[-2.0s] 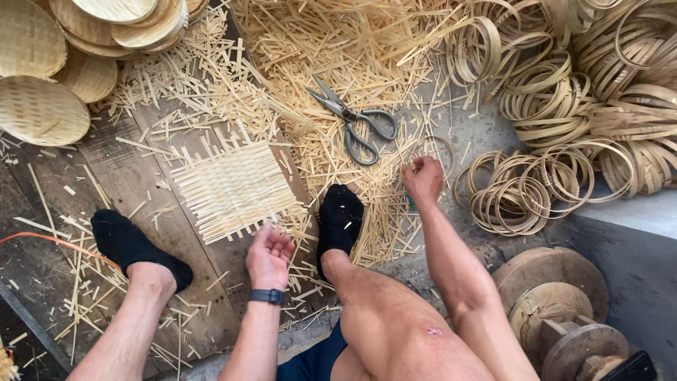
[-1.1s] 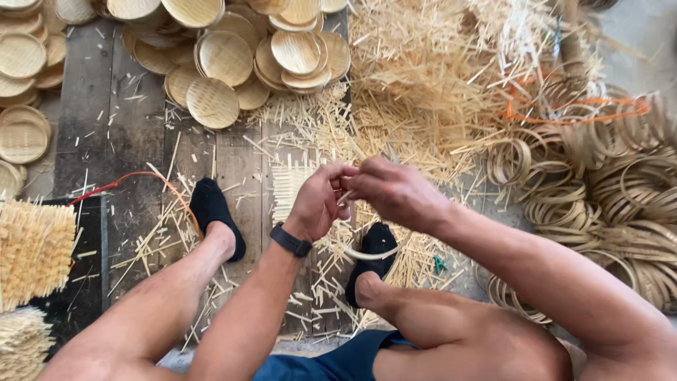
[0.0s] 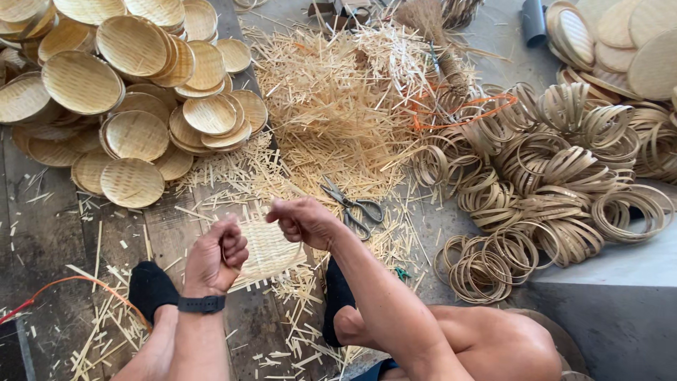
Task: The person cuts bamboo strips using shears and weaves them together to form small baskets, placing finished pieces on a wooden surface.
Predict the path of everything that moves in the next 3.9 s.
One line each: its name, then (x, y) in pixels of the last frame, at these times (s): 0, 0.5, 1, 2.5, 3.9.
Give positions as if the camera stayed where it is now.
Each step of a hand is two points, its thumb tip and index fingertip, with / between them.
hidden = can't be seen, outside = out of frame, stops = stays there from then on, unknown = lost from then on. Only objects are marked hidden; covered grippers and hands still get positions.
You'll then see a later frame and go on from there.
woven bamboo mat formed into a small tray: (264, 250) (264, 250) (264, 250) (264, 250) (277, 232)
thin bamboo hoop: (259, 241) (249, 241) (245, 239) (264, 246) (276, 235)
left hand: (230, 216)/(229, 234) (229, 212)/(232, 228) (224, 220)/(231, 234) (248, 247)/(242, 242) (269, 212)/(268, 209)
right hand: (276, 205)/(270, 222) (276, 199)/(291, 219) (275, 201)/(289, 216) (290, 229)/(294, 225) (278, 255)/(281, 266)

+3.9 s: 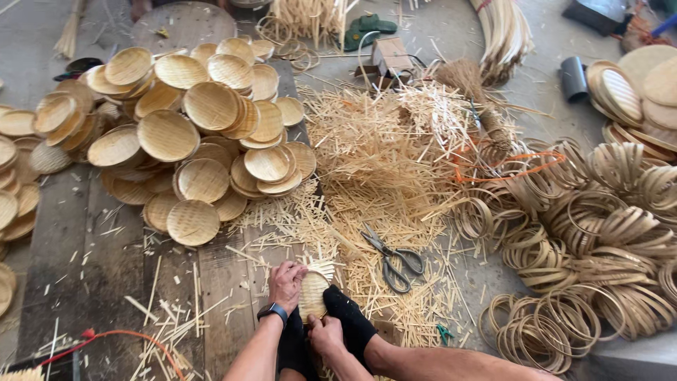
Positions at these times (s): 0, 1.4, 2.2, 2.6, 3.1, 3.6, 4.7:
woven bamboo mat formed into a small tray: (313, 291) (304, 289) (298, 282) (297, 274) (305, 274) (312, 281) (306, 279)
thin bamboo hoop: (313, 293) (300, 287) (297, 292) (298, 283) (304, 283) (311, 287) (306, 283)
metal shears: (390, 257) (390, 257) (381, 281) (362, 284) (357, 279) (356, 273) (349, 272)
left hand: (305, 271)/(304, 267) (295, 298)/(295, 299) (304, 297)/(304, 280) (306, 285)/(286, 267) (312, 287)/(297, 268) (311, 295)/(308, 268) (309, 297)/(305, 274)
right hand: (310, 316)/(311, 329) (400, 247)/(410, 245) (388, 302)/(393, 290) (359, 300)/(372, 282) (371, 289)/(374, 278) (362, 283)/(374, 269) (365, 278)/(371, 266)

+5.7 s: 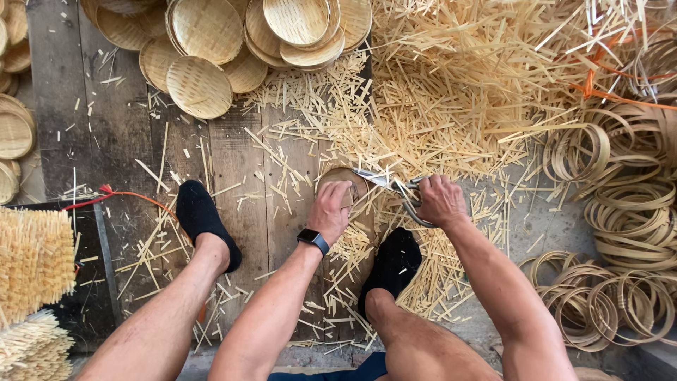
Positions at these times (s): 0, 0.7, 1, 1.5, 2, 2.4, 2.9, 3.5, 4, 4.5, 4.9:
woven bamboo mat formed into a small tray: (344, 190) (340, 192) (342, 194) (344, 196) (346, 194) (363, 201) (359, 204) (352, 207) (357, 192) outside hidden
thin bamboo hoop: (344, 190) (340, 192) (342, 194) (344, 196) (346, 194) (363, 201) (359, 204) (352, 207) (357, 192) outside hidden
metal shears: (400, 188) (388, 186) (386, 186) (386, 189) (439, 174) (446, 173) stops
round wooden mold with block handle: (343, 189) (339, 192) (341, 194) (343, 196) (355, 199) (355, 199) (360, 200) (355, 204) (369, 212) (377, 212) (356, 201)
left hand: (344, 206)/(349, 182) (338, 205)/(340, 178) (334, 202)/(351, 185) (341, 209)/(357, 196) (338, 185)/(328, 168) (352, 182)/(348, 176) (340, 179)/(340, 180) (337, 202)/(338, 199) (346, 181)/(353, 181) (195, 73)/(236, 70) (165, 233)/(161, 208)
right hand: (412, 197)/(430, 186) (407, 195)/(417, 185) (394, 200)/(416, 182) (394, 202)/(417, 186) (437, 195)/(464, 180) (381, 197)/(381, 199) (381, 197)/(380, 200) (375, 207)/(375, 217) (368, 208)/(366, 211) (392, 212)/(386, 218) (363, 218)/(374, 196)

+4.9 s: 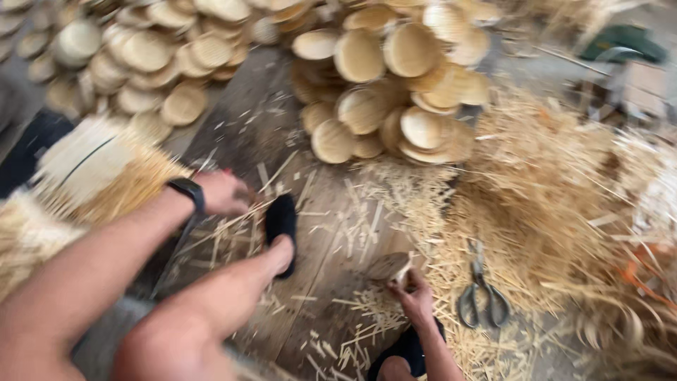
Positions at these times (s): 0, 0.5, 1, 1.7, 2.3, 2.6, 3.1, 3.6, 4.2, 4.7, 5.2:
metal shears: (479, 290) (479, 290) (479, 290) (479, 290) (479, 290) (479, 290) (480, 264) (480, 280) (484, 282) (272, 193) (351, 196)
round wooden mold with block handle: (389, 268) (396, 282) (404, 289) (396, 281) (401, 286) (391, 262) (379, 267) stops
stack of woven bamboo mats: (26, 241) (33, 288) (52, 288) (78, 296) (242, 177) (247, 164) (242, 165) stops
orange plastic tie: hidden (16, 276) (41, 270) (59, 293) (231, 187) (260, 187) (231, 178) (228, 177) (219, 155) (216, 164) (186, 223)
square woven bamboo mat: hidden hidden hidden hidden (246, 165) (248, 155) (241, 156) (239, 154) (241, 158) (236, 166) (239, 163)
left hand: (243, 211)/(248, 192) (26, 285)/outside (12, 316)/outside outside (225, 161)/(213, 137) (271, 212)/(249, 151) (218, 161)/(206, 176) (224, 166)/(228, 173) (232, 159)/(231, 159) (237, 185)/(231, 182) (185, 218)/(187, 218)
right hand: (388, 285)/(403, 272) (425, 278)/(429, 276) (427, 282)/(428, 270) (423, 284)/(419, 279) (423, 297)/(419, 293) (409, 277)/(405, 277) (481, 295)/(496, 278) (466, 303)/(477, 300) (473, 298)/(486, 306) (280, 205)/(310, 222) (362, 216)/(383, 222)

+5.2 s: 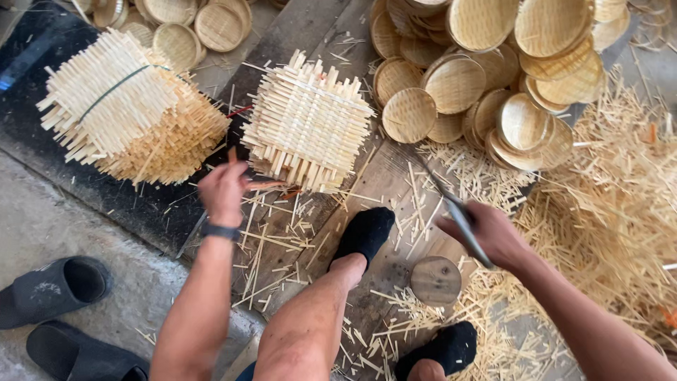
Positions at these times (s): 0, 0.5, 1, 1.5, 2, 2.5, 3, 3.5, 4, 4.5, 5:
metal shears: (453, 207) (511, 327) (521, 314) (509, 317) stops
round wooden mold with block handle: (436, 280) (436, 280) (436, 280) (449, 253) hidden hidden hidden hidden hidden hidden hidden
stack of woven bamboo mats: (307, 125) (300, 99) (331, 85) stops
orange plastic tie: (249, 180) (333, 161) stops
square woven bamboo mat: (309, 120) (302, 85) (330, 76) (324, 39) (467, 244) (442, 251) (444, 251) (443, 242) (442, 244) (437, 247) (437, 247)
thin bamboo hoop: hidden hidden hidden hidden hidden hidden hidden hidden hidden outside (582, 359)
left hand: (242, 168)/(242, 167) (299, 145)/(307, 148) (293, 75)/(282, 78) (274, 37)/(273, 40) (425, 215)/(432, 209) (417, 241)/(413, 228) (472, 260)/(497, 264) (498, 319)/(509, 317) (429, 258)/(445, 256) (435, 260)/(458, 255) (503, 310)/(501, 294)
right hand: (445, 224)/(461, 235) (494, 325)/(498, 349) (500, 321)/(520, 327) (445, 257)/(443, 258) (510, 279)/(482, 266) (458, 269)/(462, 263) (459, 266)/(463, 264) (468, 270)/(466, 264) (451, 265)/(458, 260) outside outside

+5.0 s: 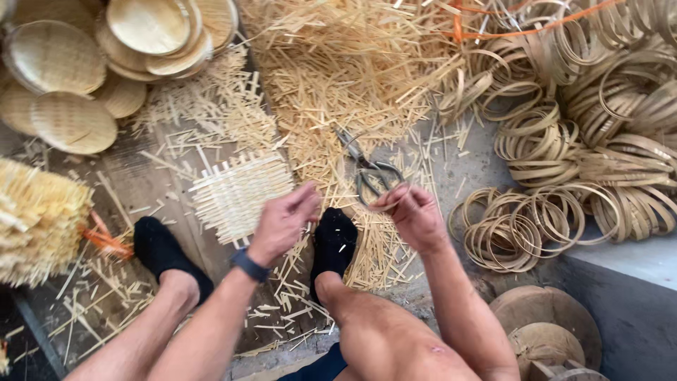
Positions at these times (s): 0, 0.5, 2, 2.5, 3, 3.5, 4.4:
thin bamboo hoop: (383, 169) (313, 267) (230, 232) (246, 224) (251, 213) (252, 212) (258, 211)
left hand: (314, 202)/(312, 185) (287, 222)/(298, 213) (204, 205)/(199, 226) (216, 208)/(216, 225) (225, 219)/(218, 213) (227, 216)/(219, 213) (232, 218)/(225, 215)
right hand: (404, 196)/(398, 196) (300, 236)/(292, 225) (242, 200)/(276, 215) (252, 189)/(281, 199) (274, 199)/(277, 194) (275, 200)/(279, 196) (281, 202)/(284, 198)

